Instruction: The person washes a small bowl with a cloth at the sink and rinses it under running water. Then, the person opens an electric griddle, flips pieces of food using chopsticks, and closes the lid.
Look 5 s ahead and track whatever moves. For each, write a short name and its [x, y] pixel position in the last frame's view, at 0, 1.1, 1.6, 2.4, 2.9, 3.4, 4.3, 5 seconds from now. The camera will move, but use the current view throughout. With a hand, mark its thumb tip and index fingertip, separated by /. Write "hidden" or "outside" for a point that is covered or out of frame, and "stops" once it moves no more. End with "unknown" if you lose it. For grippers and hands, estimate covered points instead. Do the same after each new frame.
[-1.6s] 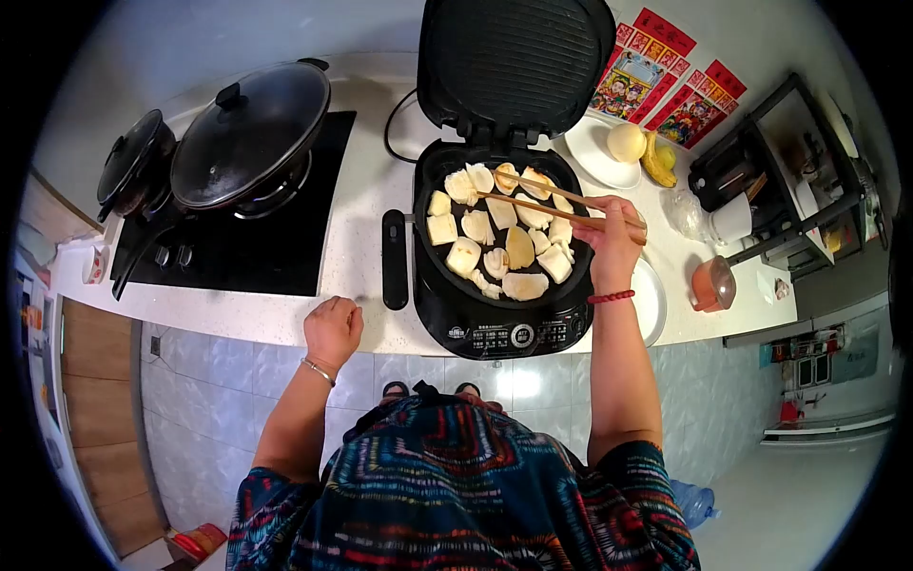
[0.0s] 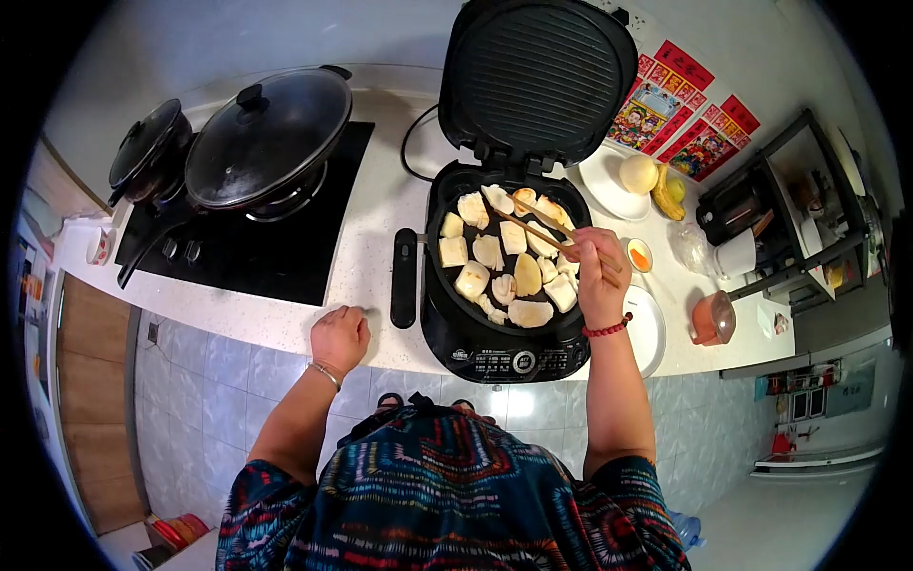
wooden chopsticks: [553, 233] [580, 213] [559, 231] [514, 236] [525, 242] [556, 232] [497, 270] [528, 271]
oval bun slice: [498, 198] [502, 198] [483, 203] [484, 192] [478, 201] [490, 202] stops
right hand: [585, 241]/[580, 239] [623, 203]/[609, 207] [599, 232]/[586, 232] [518, 253]/[521, 248] [532, 252]/[532, 248] [599, 224]/[585, 229] [500, 310]/[496, 303] [549, 286]/[546, 281]

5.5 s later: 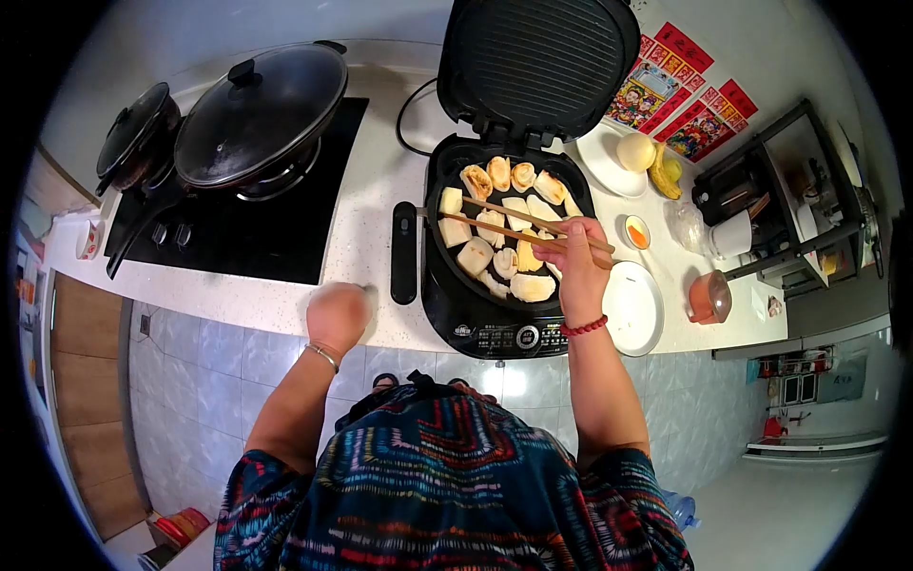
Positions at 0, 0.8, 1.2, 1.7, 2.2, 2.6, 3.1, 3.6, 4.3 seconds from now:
wooden chopsticks: [532, 233] [530, 240] [524, 238] [512, 249] [542, 263] [543, 259] [551, 275] [581, 276] [553, 274]
right hand: [576, 224]/[562, 225] [586, 245]/[566, 245] [560, 254]/[550, 252] [533, 254]/[529, 253] [609, 260]/[591, 260] [587, 275]/[575, 273] [584, 288]/[576, 287] [633, 281]/[612, 281] [600, 293]/[581, 289]

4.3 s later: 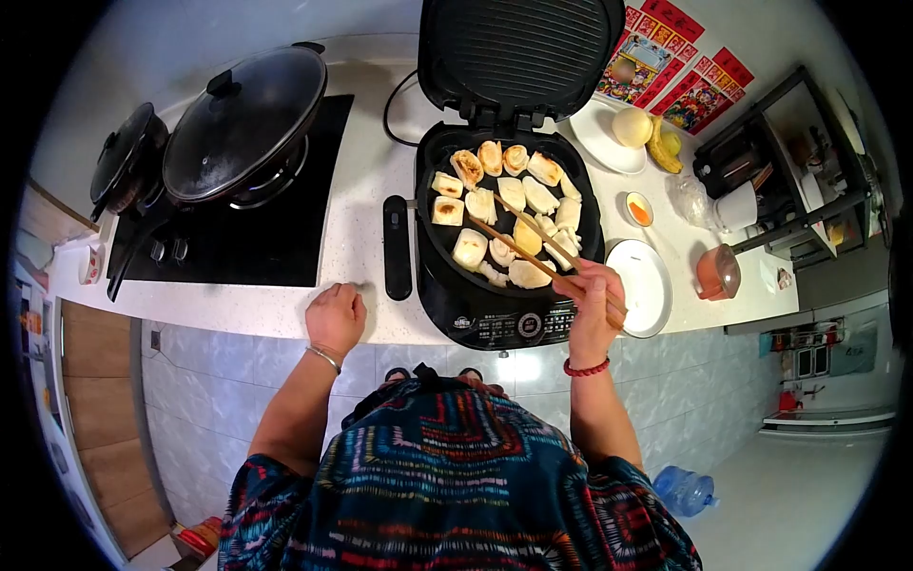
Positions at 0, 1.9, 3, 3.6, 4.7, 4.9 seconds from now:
wooden chopsticks: [551, 258] [582, 249] [592, 233] [612, 223] [581, 217] [572, 220]
right hand: [601, 275]/[581, 272] [640, 247]/[618, 250] [644, 237]/[625, 238] [667, 229]/[648, 228] [622, 212]/[607, 216] [605, 216]/[594, 222]

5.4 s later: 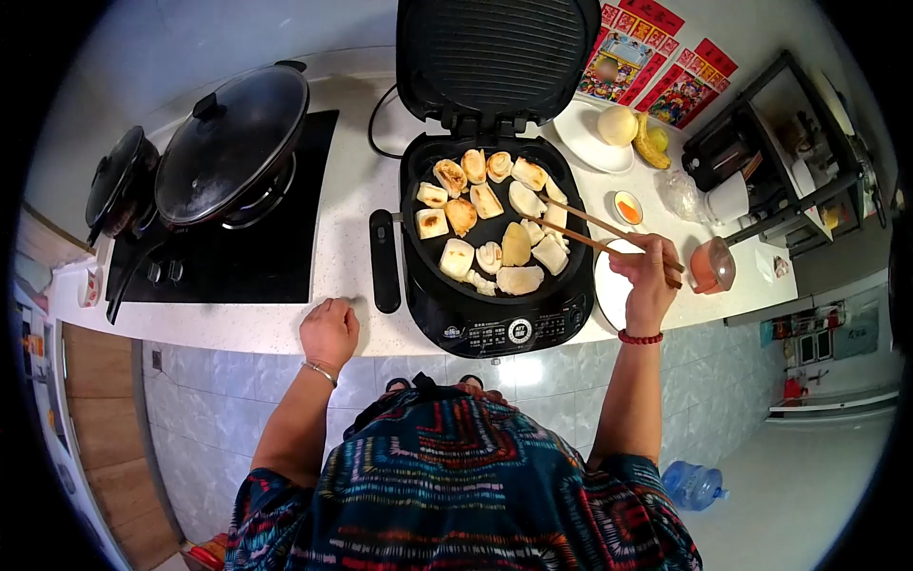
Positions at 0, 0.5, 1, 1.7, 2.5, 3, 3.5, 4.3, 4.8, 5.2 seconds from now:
wooden chopsticks: [605, 238] [598, 244] [564, 263] [597, 233] [611, 225] [641, 223] [635, 221] [638, 254] [628, 260] [598, 290]
right hand: [655, 240]/[637, 237] [636, 253]/[622, 253] [569, 313]/[575, 301] [640, 242]/[626, 237] [633, 227]/[627, 227] [682, 224]/[667, 224] [674, 218]/[659, 217] [688, 256]/[670, 254] [668, 275]/[655, 273] [608, 312]/[611, 305]

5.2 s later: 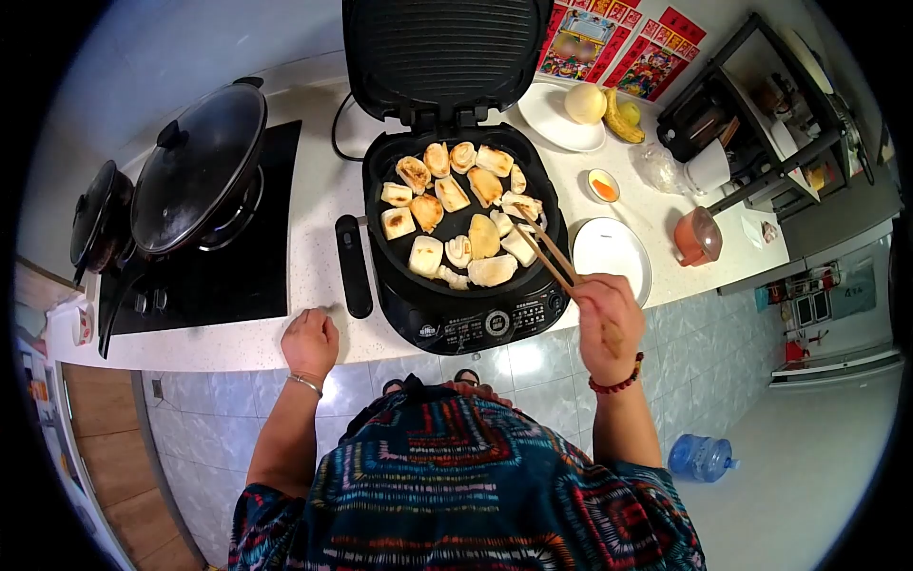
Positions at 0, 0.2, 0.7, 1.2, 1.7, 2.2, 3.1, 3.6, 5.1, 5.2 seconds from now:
wooden chopsticks: [568, 274] [584, 259] [605, 255] [616, 250] [586, 257] [612, 249] [615, 245] [623, 250] [615, 238] [611, 239]
tiny bun scrap: [541, 226] [542, 225] [543, 225] [545, 217] [541, 201] [539, 206] stops
right hand: [581, 297]/[582, 289] [610, 274]/[607, 270] [632, 254]/[625, 257] [644, 251]/[635, 253] [616, 283]/[608, 279] [662, 264]/[642, 261] [666, 251]/[649, 248] [674, 248]/[657, 247] [646, 234]/[636, 235] [637, 234]/[630, 237]

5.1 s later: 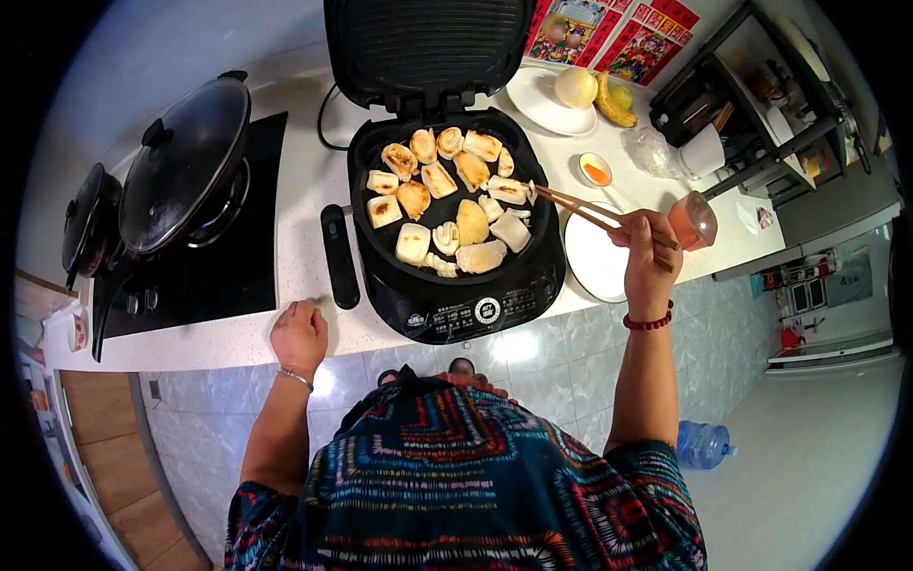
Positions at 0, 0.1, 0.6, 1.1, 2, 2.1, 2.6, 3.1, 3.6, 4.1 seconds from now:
wooden chopsticks: [606, 221] [603, 222] [610, 236] [587, 250] [604, 257] [604, 256] [604, 252] [591, 244] [582, 243] [578, 255]
right hand: [639, 217]/[628, 219] [630, 217]/[622, 220] [663, 224]/[645, 228] [606, 274]/[607, 268] [654, 265]/[634, 266] [656, 257]/[637, 260] [646, 256]/[630, 256] [643, 246]/[624, 245] [636, 243]/[617, 242] [619, 263]/[608, 264]

